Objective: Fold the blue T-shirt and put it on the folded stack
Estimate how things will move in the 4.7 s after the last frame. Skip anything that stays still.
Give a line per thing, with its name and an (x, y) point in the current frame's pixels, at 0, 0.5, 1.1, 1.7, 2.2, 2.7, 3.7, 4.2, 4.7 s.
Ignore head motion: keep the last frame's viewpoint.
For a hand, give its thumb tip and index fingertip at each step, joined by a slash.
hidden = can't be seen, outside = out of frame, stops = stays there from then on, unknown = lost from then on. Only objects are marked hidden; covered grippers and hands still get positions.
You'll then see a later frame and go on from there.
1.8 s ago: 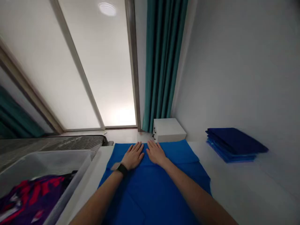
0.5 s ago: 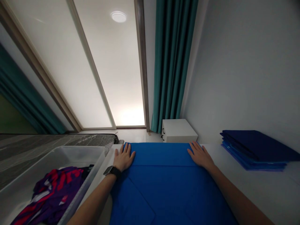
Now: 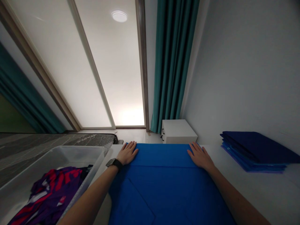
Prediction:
blue T-shirt: (167, 186) (165, 183) (165, 183) (163, 183) (161, 178) (161, 178) (168, 196) outside outside
left hand: (137, 149)/(137, 143) (130, 143)/(129, 143) (129, 143)/(129, 144) (127, 141)/(127, 144) (129, 142)/(128, 143) (129, 141)/(128, 143) (122, 139)/(122, 140) (113, 154)/(114, 153) (103, 195)/(109, 191)
right hand: (188, 151)/(190, 144) (189, 151)/(190, 144) (189, 151)/(190, 145) (189, 151)/(190, 145) (199, 143)/(197, 141) (196, 143)/(197, 146) (205, 139)/(203, 138) (221, 152)/(219, 153) (240, 193)/(233, 197)

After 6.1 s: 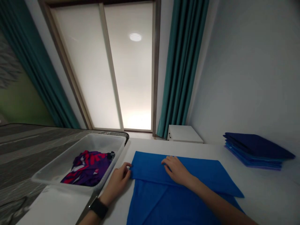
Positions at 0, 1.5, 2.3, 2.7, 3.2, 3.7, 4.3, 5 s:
blue T-shirt: (180, 193) (174, 184) (177, 185) (177, 183) (178, 182) (180, 184) (180, 184) (180, 192)
left hand: (131, 169)/(132, 167) (131, 171)/(133, 169) (132, 166)/(131, 168) (129, 162)/(131, 159) (135, 154)/(139, 150) (136, 151)/(139, 151) (136, 152)/(138, 151) (141, 159)/(142, 151)
right hand: (166, 165)/(161, 166) (139, 157)/(134, 159) (131, 175)/(132, 169) (140, 154)/(142, 157) (145, 149)/(146, 151) (135, 169)/(136, 168) (134, 177)/(133, 178) (144, 166)/(144, 156)

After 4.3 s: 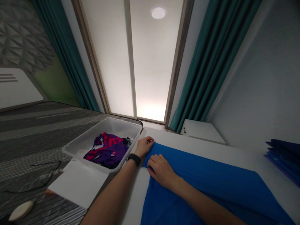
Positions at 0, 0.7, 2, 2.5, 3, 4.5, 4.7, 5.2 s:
blue T-shirt: (206, 189) (206, 198) (206, 198) (206, 198) (206, 198) (206, 198) (205, 189) (204, 188)
left hand: (152, 143)/(154, 142) (157, 150)/(158, 142) (171, 164)/(170, 152) (175, 167)/(172, 152) (199, 174)/(197, 158) outside/(292, 220) (292, 211)/(284, 213) outside/(294, 224)
right hand: (149, 167)/(149, 168) (160, 158)/(160, 148) (181, 166)/(182, 153) (190, 172)/(190, 158) (200, 172)/(200, 158) (275, 171)/(262, 165) (286, 172)/(273, 166) (285, 172)/(272, 166)

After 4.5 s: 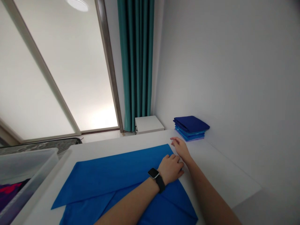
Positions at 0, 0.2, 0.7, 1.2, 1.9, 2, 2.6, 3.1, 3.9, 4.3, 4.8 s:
left hand: (184, 172)/(180, 168) (178, 163)/(177, 166) (183, 173)/(181, 170) (160, 142)/(161, 139) (164, 143)/(166, 142) (162, 141)/(165, 142) (175, 185)/(178, 174) (175, 185)/(177, 174) (143, 150)/(141, 151) (141, 148)/(140, 150) (145, 150)/(145, 147)
right hand: (174, 141)/(170, 139) (177, 139)/(174, 138) (177, 139)/(173, 138) (174, 141)/(170, 140) (170, 143)/(166, 144) (169, 144)/(166, 144) (167, 145)/(166, 141) (168, 143)/(166, 140) (168, 143)/(164, 143) (168, 143)/(164, 144) (168, 144)/(166, 143)

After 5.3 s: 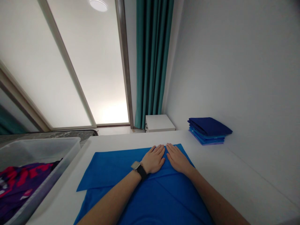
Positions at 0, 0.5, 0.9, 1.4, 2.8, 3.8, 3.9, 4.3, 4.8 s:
left hand: (165, 158)/(166, 149) (145, 163)/(146, 150) (121, 168)/(122, 155) (122, 157)/(123, 146) (122, 155)/(122, 145) (122, 154)/(122, 145) (123, 154)/(122, 145) (129, 154)/(129, 145) (109, 154)/(106, 146)
right hand: (167, 154)/(165, 146) (166, 153)/(164, 145) (159, 160)/(158, 149) (157, 151)/(156, 142) (155, 147)/(158, 139) (161, 149)/(162, 141) stops

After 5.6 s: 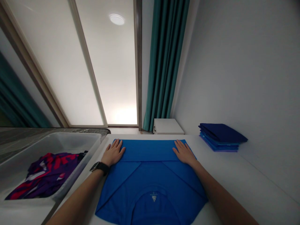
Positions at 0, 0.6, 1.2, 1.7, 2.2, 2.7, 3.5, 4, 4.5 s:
blue T-shirt: (151, 180) (152, 178) (152, 178) (152, 178) (154, 175) (153, 175) (153, 174) (152, 166) (151, 157)
left hand: (124, 148)/(122, 141) (124, 147)/(123, 141) (134, 156)/(136, 150) (128, 144)/(130, 139) (123, 142)/(125, 140) (121, 141)/(119, 143) (120, 140)/(117, 143) (119, 133)/(117, 135) (111, 133)/(111, 133)
right hand: (173, 148)/(175, 142) (176, 148)/(177, 142) (175, 152)/(170, 147) (178, 141)/(174, 139) (178, 141)/(177, 141) (182, 142)/(181, 143) (183, 141)/(184, 143) (184, 134)/(183, 135) (193, 134)/(192, 135)

